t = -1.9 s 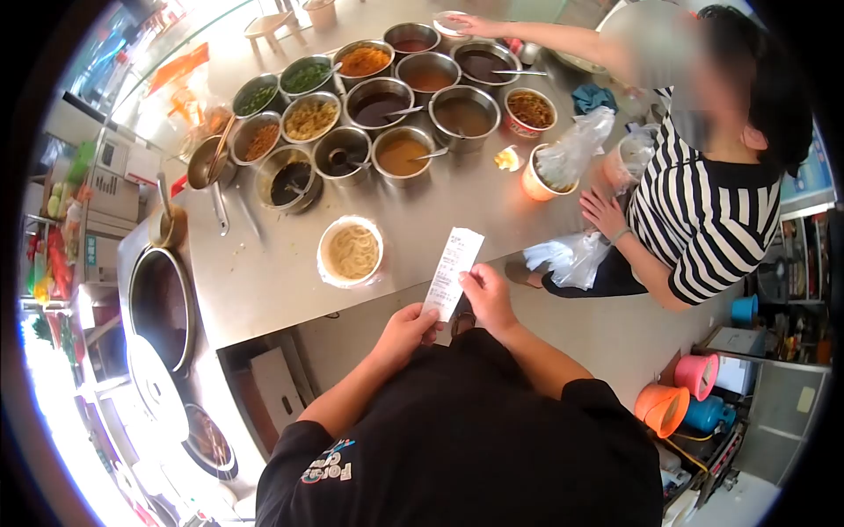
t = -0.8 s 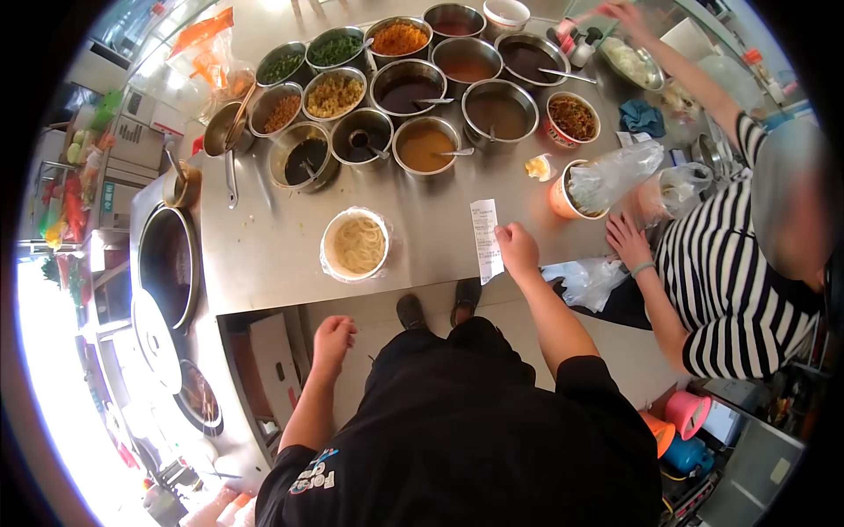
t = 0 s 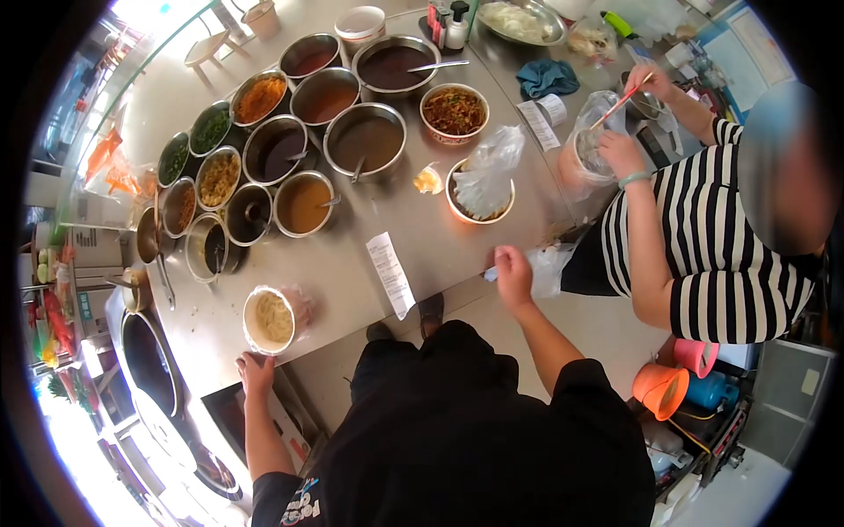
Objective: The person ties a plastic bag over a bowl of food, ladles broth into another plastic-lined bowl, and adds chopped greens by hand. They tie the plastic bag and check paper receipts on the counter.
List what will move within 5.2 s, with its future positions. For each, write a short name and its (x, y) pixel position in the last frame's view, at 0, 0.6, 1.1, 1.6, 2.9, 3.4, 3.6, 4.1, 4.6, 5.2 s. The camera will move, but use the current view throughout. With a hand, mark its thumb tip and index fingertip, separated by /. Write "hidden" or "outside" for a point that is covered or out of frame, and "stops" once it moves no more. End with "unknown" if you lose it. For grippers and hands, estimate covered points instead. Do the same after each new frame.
right hand: (498, 251)/(498, 249) (520, 154)/(526, 137) (516, 176)/(522, 160) (429, 288)/(429, 284) (406, 288)/(413, 290) (403, 281)/(410, 281) stops

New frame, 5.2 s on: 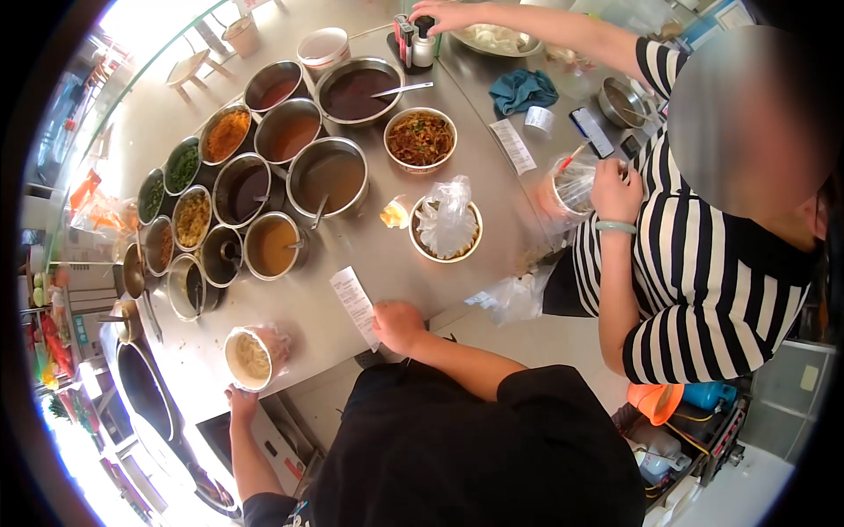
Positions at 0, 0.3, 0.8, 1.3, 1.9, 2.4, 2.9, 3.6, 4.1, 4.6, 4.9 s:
white paper receipt: (355, 306) (353, 306) (352, 308) (337, 319) (325, 326) (328, 326) (476, 299) (501, 218) (492, 210) stops
right hand: (376, 321)/(381, 318) (377, 322)/(381, 319) (376, 320)/(382, 319) (375, 317)/(383, 317) (373, 317)/(382, 317) (374, 317)/(383, 318) (496, 303)/(499, 302) (503, 224)/(510, 227) (514, 233)/(519, 230) (507, 252)/(511, 244) (501, 260)/(506, 253)

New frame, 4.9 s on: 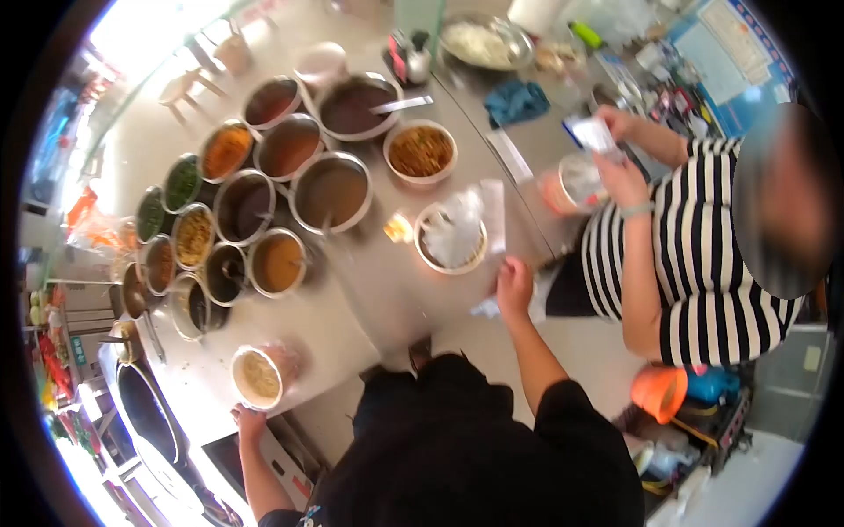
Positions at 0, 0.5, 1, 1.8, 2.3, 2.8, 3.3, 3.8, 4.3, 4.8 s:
white paper receipt: (493, 216) (493, 216) (493, 216) (493, 216) (493, 216) (493, 216) (493, 216) (493, 216) (339, 314) (365, 315)
white paper receipt: (509, 155) (509, 155) (509, 155) (509, 155) (509, 155) (509, 155) (509, 155) (509, 155) (359, 255) (409, 276)
right hand: (505, 269)/(509, 261) (504, 268)/(507, 261) (505, 269)/(507, 262) (503, 270)/(505, 262) (503, 270)/(505, 261) (503, 270)/(505, 262) (409, 326)/(395, 338) (488, 283)/(488, 276) (371, 279)/(355, 267) (395, 311)/(398, 294)

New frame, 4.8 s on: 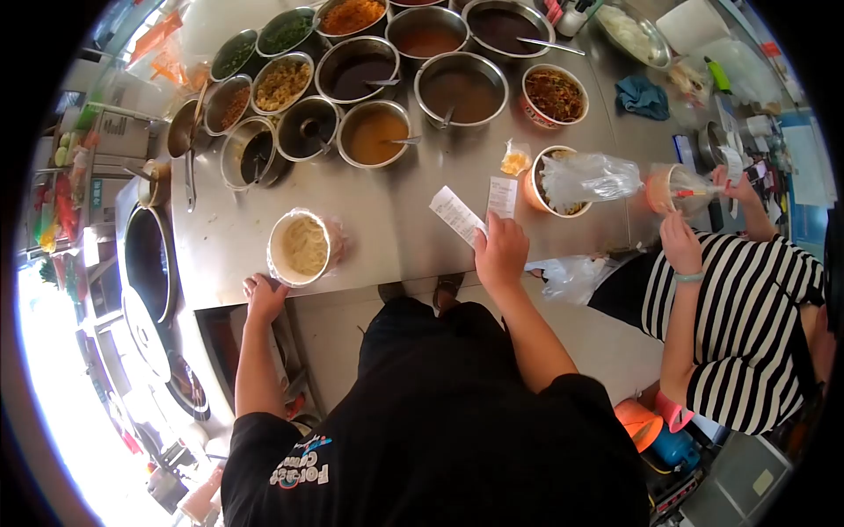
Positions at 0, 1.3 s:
white paper receipt: (460, 217) (446, 229)
right hand: (477, 229)/(488, 213) (488, 268)/(492, 262)

